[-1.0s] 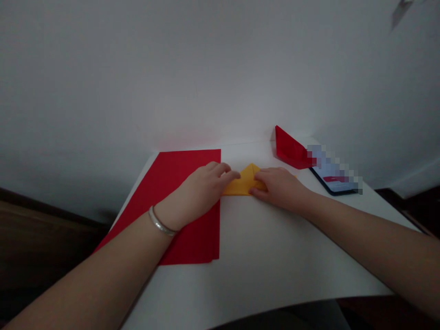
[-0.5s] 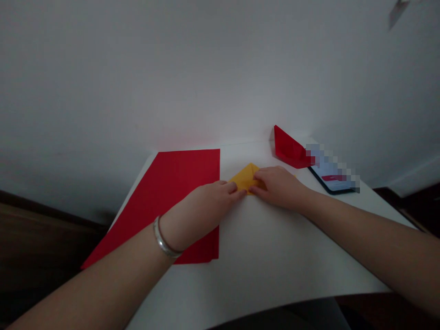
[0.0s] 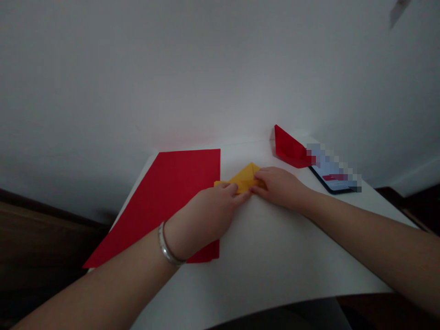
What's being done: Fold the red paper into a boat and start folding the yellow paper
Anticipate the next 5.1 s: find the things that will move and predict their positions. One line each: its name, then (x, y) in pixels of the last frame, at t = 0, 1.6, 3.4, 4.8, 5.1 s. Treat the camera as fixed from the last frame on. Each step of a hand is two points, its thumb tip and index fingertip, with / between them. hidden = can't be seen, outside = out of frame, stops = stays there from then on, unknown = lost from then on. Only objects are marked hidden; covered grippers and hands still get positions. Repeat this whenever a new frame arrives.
folded yellow paper: (247, 181) (247, 182) (248, 180) (254, 178) (260, 176)
right hand: (251, 186)/(257, 186) (249, 189)/(257, 186) (284, 197)/(295, 197) (265, 184)/(264, 152) (279, 172)/(267, 170)

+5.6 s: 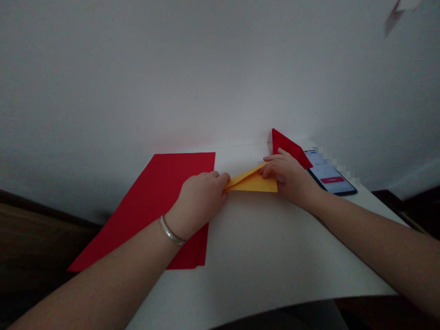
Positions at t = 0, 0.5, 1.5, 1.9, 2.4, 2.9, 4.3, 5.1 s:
folded yellow paper: (256, 181) (247, 180) (248, 178) (247, 176) (247, 171) (251, 171) (253, 175) (253, 175)
left hand: (223, 189)/(227, 181) (218, 193)/(224, 193) (236, 205)/(234, 204) (234, 199)/(231, 197) (230, 195)/(233, 187) (230, 193)/(236, 178) (223, 193)/(230, 190) (222, 191)/(228, 191)
right hand: (274, 178)/(263, 179) (259, 192)/(248, 180) (253, 196)/(250, 195) (256, 197)/(245, 197) (245, 197)/(238, 193) (242, 195)/(236, 194) (243, 203)/(238, 203) (249, 204)/(241, 206)

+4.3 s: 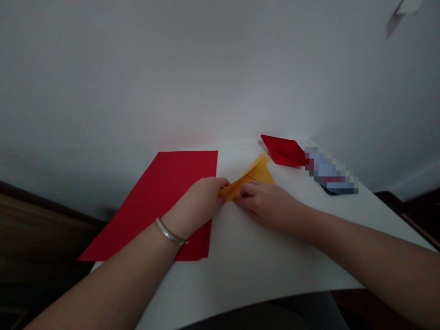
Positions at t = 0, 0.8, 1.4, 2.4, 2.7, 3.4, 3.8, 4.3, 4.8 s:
folded yellow paper: (252, 177) (252, 177) (250, 182) (250, 181) (237, 173) (242, 176) (243, 189) (247, 192) (232, 188)
left hand: (221, 195)/(229, 192) (221, 193)/(227, 193) (237, 217)/(232, 208) (246, 212)/(236, 183) (232, 192)/(233, 197) (241, 186)/(240, 174) (225, 180)/(229, 165) (241, 202)/(250, 187) (241, 205)/(251, 192)
right hand: (242, 205)/(236, 205) (248, 206)/(239, 208) (266, 176)/(270, 177) (266, 165)/(260, 157) (256, 177)/(247, 155) (252, 178)/(252, 160) (251, 184)/(246, 167) (250, 185)/(242, 166) (254, 189)/(251, 184)

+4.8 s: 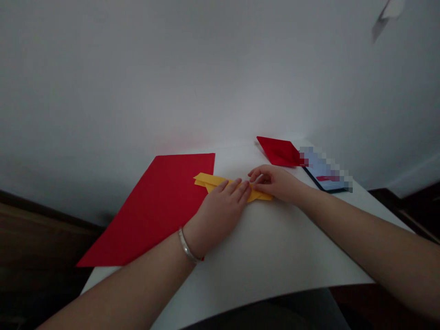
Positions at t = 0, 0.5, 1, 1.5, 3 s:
folded yellow paper: (232, 185) (224, 185) stops
left hand: (241, 201)/(251, 189) (239, 201)/(248, 188) (244, 206)/(253, 194) (249, 212)/(260, 196) (251, 211)/(257, 196)
right hand: (253, 186)/(250, 181) (262, 196)/(253, 194) (260, 190)/(259, 193) (259, 190)/(257, 190) unknown

